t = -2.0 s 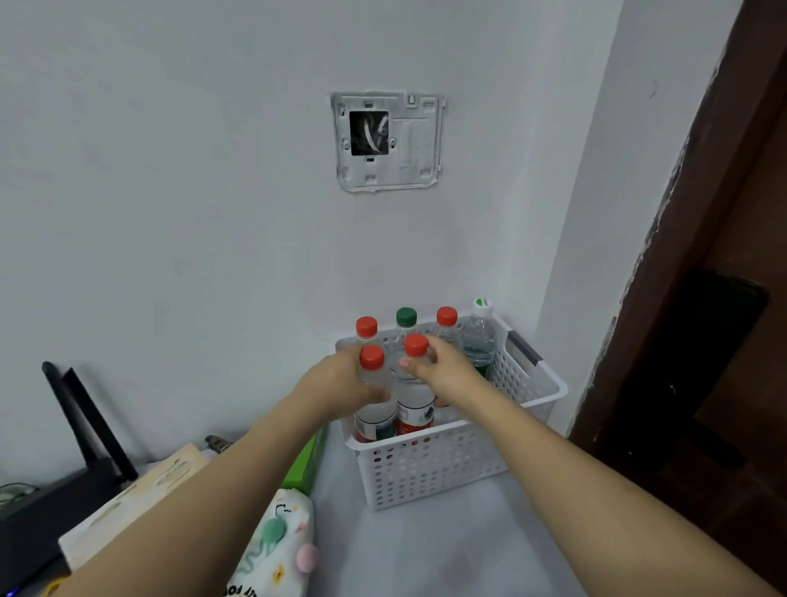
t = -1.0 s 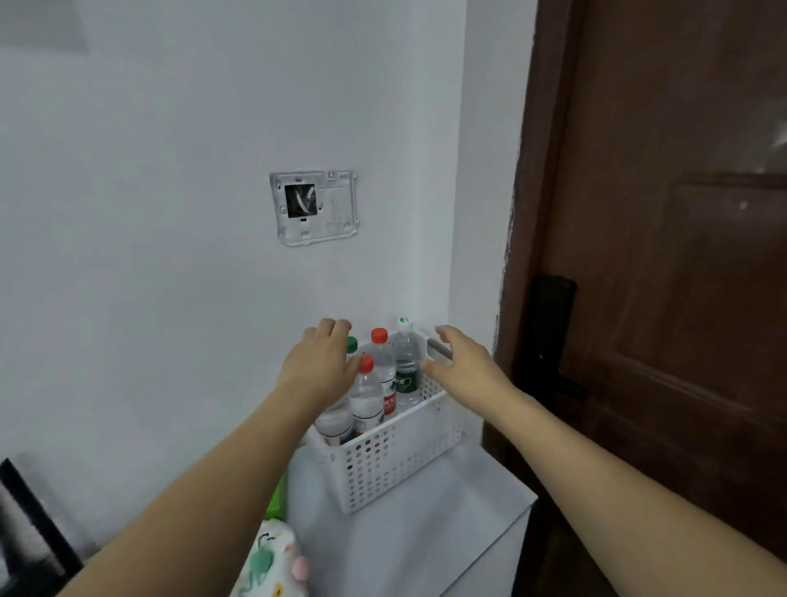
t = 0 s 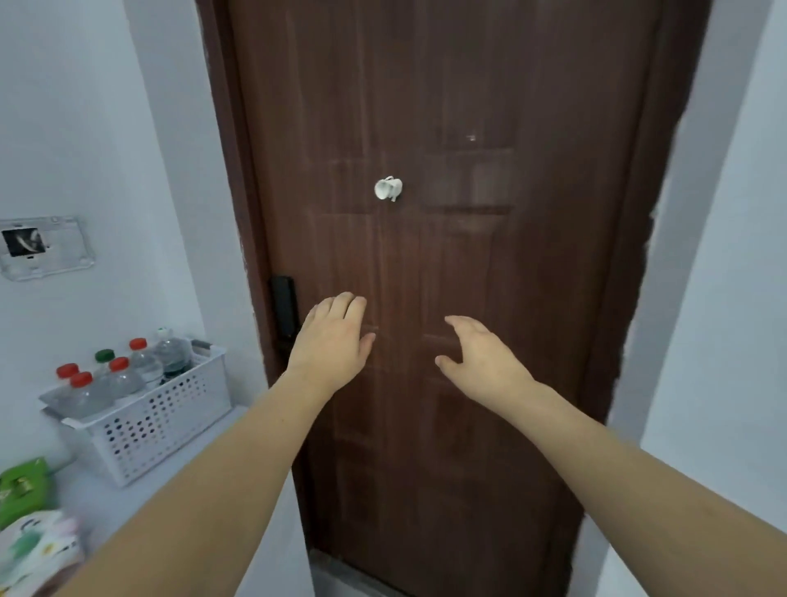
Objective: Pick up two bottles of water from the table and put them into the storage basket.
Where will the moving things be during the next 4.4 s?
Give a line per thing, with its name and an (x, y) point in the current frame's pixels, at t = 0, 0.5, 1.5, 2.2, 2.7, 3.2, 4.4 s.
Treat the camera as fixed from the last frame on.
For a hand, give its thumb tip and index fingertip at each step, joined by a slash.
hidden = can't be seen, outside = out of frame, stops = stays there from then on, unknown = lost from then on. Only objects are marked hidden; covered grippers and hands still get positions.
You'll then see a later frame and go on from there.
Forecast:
left hand: (371, 331)/(360, 299) (519, 387)/(500, 344) outside unknown
right hand: (438, 354)/(448, 313) (619, 425)/(620, 369) outside unknown

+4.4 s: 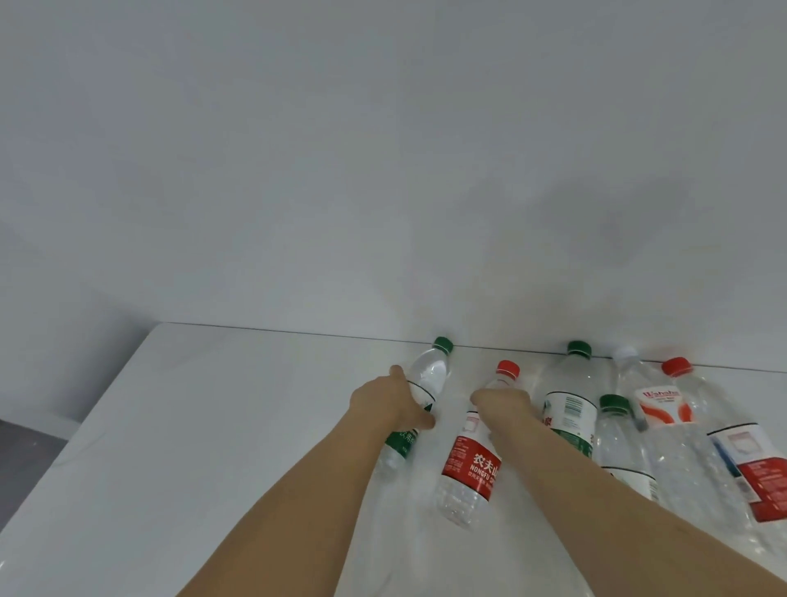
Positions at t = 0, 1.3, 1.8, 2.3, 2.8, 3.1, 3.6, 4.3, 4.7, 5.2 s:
green-capped water bottle: (416, 401) hidden hidden hidden hidden hidden hidden outside outside outside
red-capped water bottle: (477, 446) hidden hidden hidden hidden hidden hidden outside outside outside

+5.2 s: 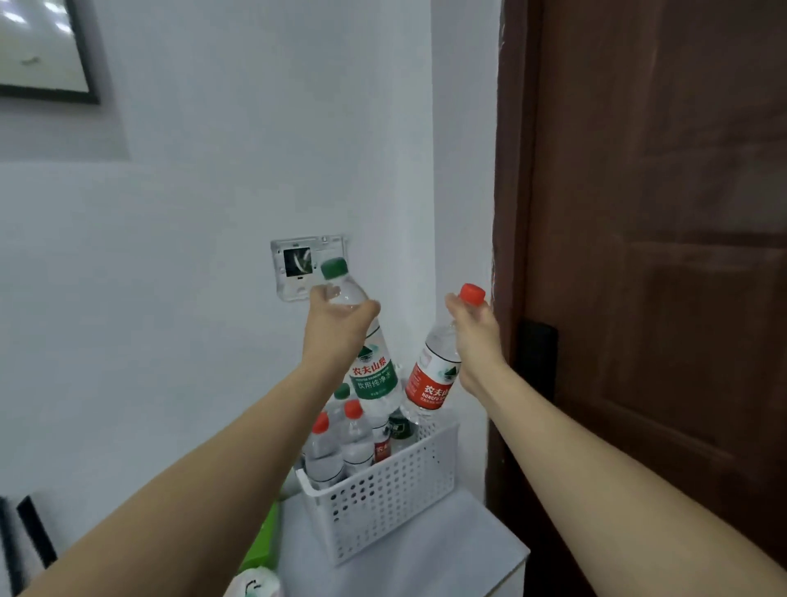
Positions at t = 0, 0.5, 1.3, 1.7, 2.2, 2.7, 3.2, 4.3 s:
green-capped water bottle: (362, 338) (393, 386) (391, 423) (390, 423) (391, 423) (389, 431) stops
red-capped water bottle: (441, 357) (428, 387) (418, 414) stops
left hand: (377, 301)/(343, 287) (409, 374)/(393, 360) (396, 412)/(381, 391) (399, 417)/(381, 392) (396, 400)/(383, 387) (447, 353)/(441, 321) (672, 406)/(654, 335) unknown
right hand: (447, 293)/(450, 295) (419, 352)/(421, 347) (405, 386)/(406, 370) (400, 389)/(403, 373) (410, 391)/(421, 369) (515, 379)/(533, 339) outside unknown

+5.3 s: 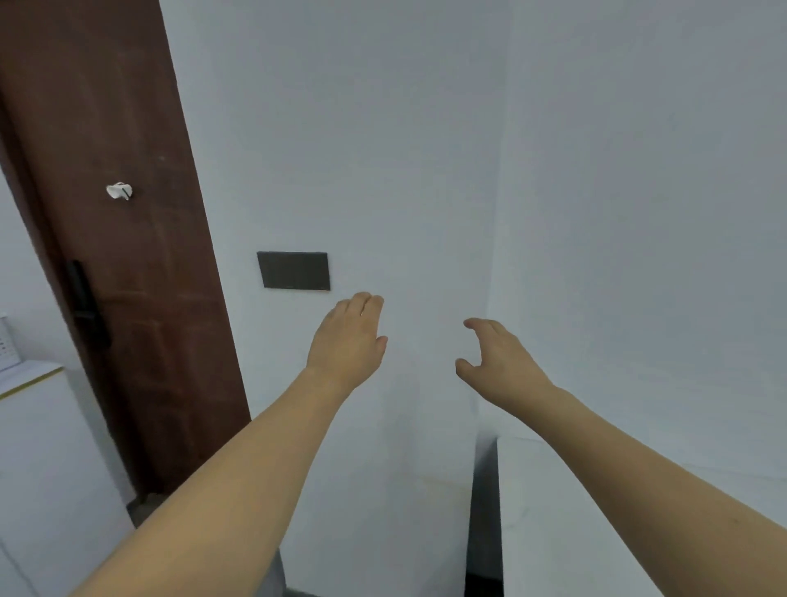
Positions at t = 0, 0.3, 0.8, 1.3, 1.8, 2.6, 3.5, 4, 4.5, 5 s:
left hand: (383, 333)/(377, 298) (474, 350)/(467, 313) (700, 389)/(678, 344) outside outside outside outside outside outside outside
right hand: (460, 358)/(468, 318) (558, 373)/(559, 329) outside outside outside outside outside outside outside outside

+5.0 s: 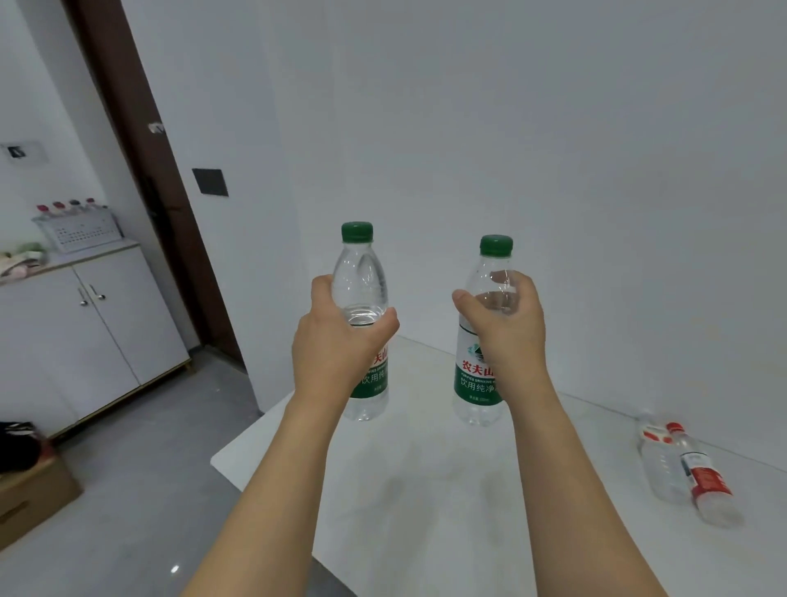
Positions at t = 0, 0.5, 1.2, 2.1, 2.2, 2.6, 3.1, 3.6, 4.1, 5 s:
green-capped water bottle: (362, 322) (179, 300) (112, 252) (17, 231) (21, 222) (31, 210) (7, 199) (10, 197) (11, 182) (40, 205)
green-capped water bottle: (486, 331) (257, 301) (171, 238) (56, 220) (58, 213) (64, 199) (40, 191) (39, 188) (58, 175) (59, 195)
left hand: (388, 312)/(345, 287) (194, 282)/(159, 272) (123, 238)/(99, 229) (21, 216)/(5, 213) (25, 209)/(10, 205) (36, 197)/(20, 194) (10, 188)/(0, 189) (12, 186)/(2, 188) (8, 171)/(1, 175) (42, 197)/(35, 196)
right hand: (456, 292)/(486, 275) (242, 267)/(276, 257) (160, 217)/(187, 211) (53, 200)/(73, 199) (56, 194)/(72, 193) (60, 183)/(72, 183) (36, 178)/(48, 179) (33, 175)/(49, 177) (52, 167)/(64, 166) (53, 190)/(59, 187)

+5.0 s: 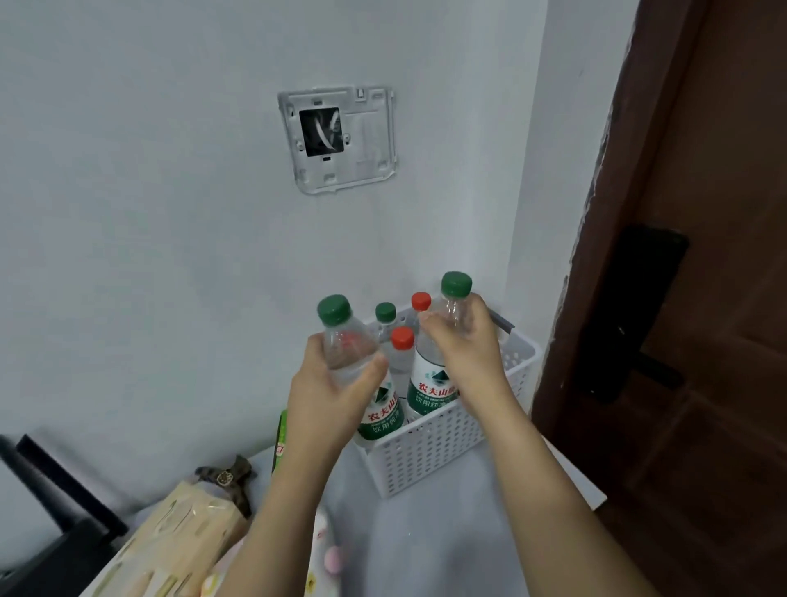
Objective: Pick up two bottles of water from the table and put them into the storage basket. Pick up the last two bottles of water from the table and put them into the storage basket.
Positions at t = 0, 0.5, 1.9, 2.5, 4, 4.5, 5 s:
green-capped water bottle: (363, 373) (374, 400) (380, 405) hidden hidden hidden hidden
green-capped water bottle: (440, 351) (427, 379) (427, 390) hidden hidden hidden hidden
left hand: (384, 357)/(355, 340) (399, 409)/(368, 391) (397, 407)/(371, 394) (509, 328)/(482, 279) unknown
right hand: (419, 315)/(432, 295) (401, 355)/(411, 360) (422, 336)/(422, 347) (603, 358)/(626, 295) unknown

